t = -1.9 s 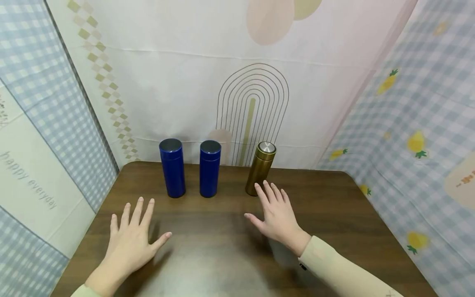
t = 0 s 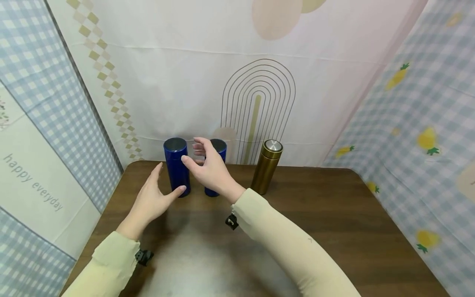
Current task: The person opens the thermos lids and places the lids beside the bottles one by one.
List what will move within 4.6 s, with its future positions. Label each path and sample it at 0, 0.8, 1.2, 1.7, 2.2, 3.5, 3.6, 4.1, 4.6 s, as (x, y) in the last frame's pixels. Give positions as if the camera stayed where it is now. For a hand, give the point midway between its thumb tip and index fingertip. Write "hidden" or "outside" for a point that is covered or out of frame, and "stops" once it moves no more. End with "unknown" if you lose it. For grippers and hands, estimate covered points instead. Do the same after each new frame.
blue thermos bottle: (177, 172) (175, 175) (178, 181) (184, 184) (209, 198) (227, 206) stops
blue thermos lid with black top: (175, 148) (175, 148) (175, 155) (187, 157) (229, 183) (256, 198) (258, 198) (257, 196) (262, 198)
left hand: (173, 174) (179, 169) (180, 174) (189, 178) (209, 200) (225, 205) stops
right hand: (190, 148) (183, 149) (182, 155) (197, 155) (232, 182) (256, 194) stops

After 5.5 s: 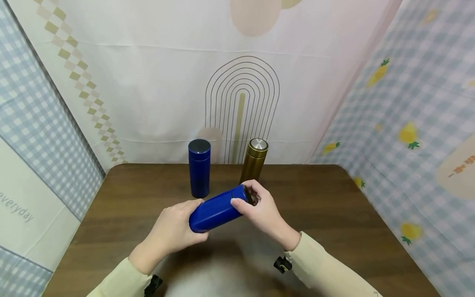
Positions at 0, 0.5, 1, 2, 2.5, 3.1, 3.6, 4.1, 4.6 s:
blue thermos bottle: (209, 214) (209, 211) (202, 217) (198, 213) (198, 215) (198, 221) (196, 215) (198, 218) (196, 221)
blue thermos lid with black top: (240, 197) (242, 203) (233, 207) (231, 207) (232, 208) (227, 216) (229, 210) (230, 212) (229, 215)
right hand: (238, 195) (238, 198) (229, 206) (230, 202) (228, 209) (224, 217) (231, 207) (231, 211) (228, 215)

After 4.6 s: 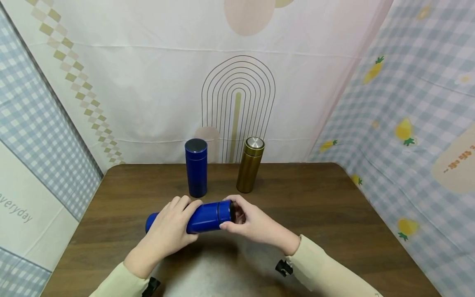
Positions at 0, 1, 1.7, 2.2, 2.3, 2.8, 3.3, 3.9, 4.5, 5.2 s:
right hand: (224, 214) (230, 207) (228, 211) (233, 200) (233, 203) (228, 209) (230, 204) (229, 209) (230, 204) (228, 210)

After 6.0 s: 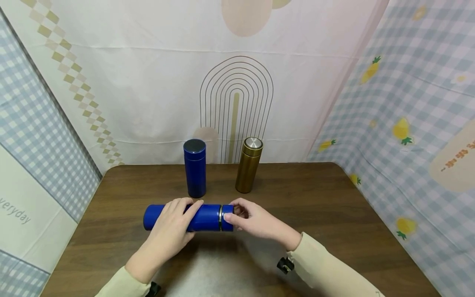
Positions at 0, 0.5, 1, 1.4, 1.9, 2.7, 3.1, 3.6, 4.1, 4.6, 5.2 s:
blue thermos bottle: (191, 219) (190, 218) (189, 217) (187, 215) (181, 202) (164, 193) (163, 189) (162, 177) (163, 178) (160, 176) (160, 175)
blue thermos lid with black top: (228, 217) (228, 216) (229, 214) (233, 209) (228, 206) (199, 212) (196, 211) (187, 214) (186, 216) stops
left hand: (202, 216) (201, 216) (200, 216) (196, 213) (186, 201) (167, 187) (167, 183) (166, 172) (165, 173) stops
right hand: (228, 213) (227, 216) (227, 215) (232, 210) (229, 207) (200, 211) (196, 211) (189, 216) (187, 219) stops

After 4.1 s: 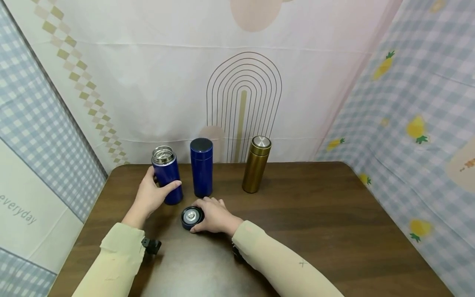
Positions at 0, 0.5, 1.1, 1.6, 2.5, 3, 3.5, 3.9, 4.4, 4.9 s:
blue thermos bottle: (203, 172) (203, 172) (203, 172) (203, 172) (203, 172) (203, 172) (203, 172) (202, 173) (203, 178) (211, 183)
blue thermos lid with black top: (201, 148) (201, 148) (201, 148) (201, 148) (201, 148) (201, 148) (201, 148) (201, 148) (204, 154) (223, 161)
left hand: (171, 172) (169, 170) (169, 170) (168, 169) (160, 175) (170, 183) (197, 176) (200, 169) (201, 173) (210, 183)
right hand: (193, 219) (193, 219) (191, 220) (191, 219) (225, 186) (228, 170) (217, 152) (208, 146) (205, 152) (219, 161)

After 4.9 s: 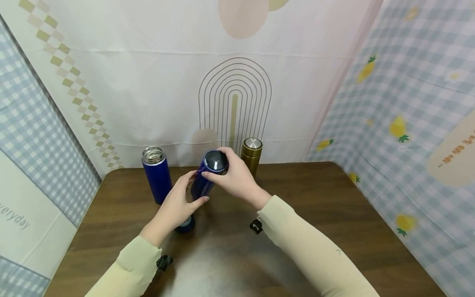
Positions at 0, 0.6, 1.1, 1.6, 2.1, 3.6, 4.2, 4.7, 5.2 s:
blue thermos bottle: (203, 183) (208, 196) (205, 205) (197, 210) (194, 216) (192, 219) (191, 219) (190, 216) (187, 215)
blue thermos lid with black top: (215, 163) (233, 172) (232, 184) (231, 199) (229, 201) (228, 206) (226, 207) (225, 206) (223, 209)
left hand: (204, 184) (210, 198) (207, 207) (197, 209) (196, 215) (193, 219) (193, 220) (197, 216) (194, 213)
right hand: (212, 162) (230, 173) (230, 184) (229, 196) (228, 199) (225, 206) (221, 206) stops

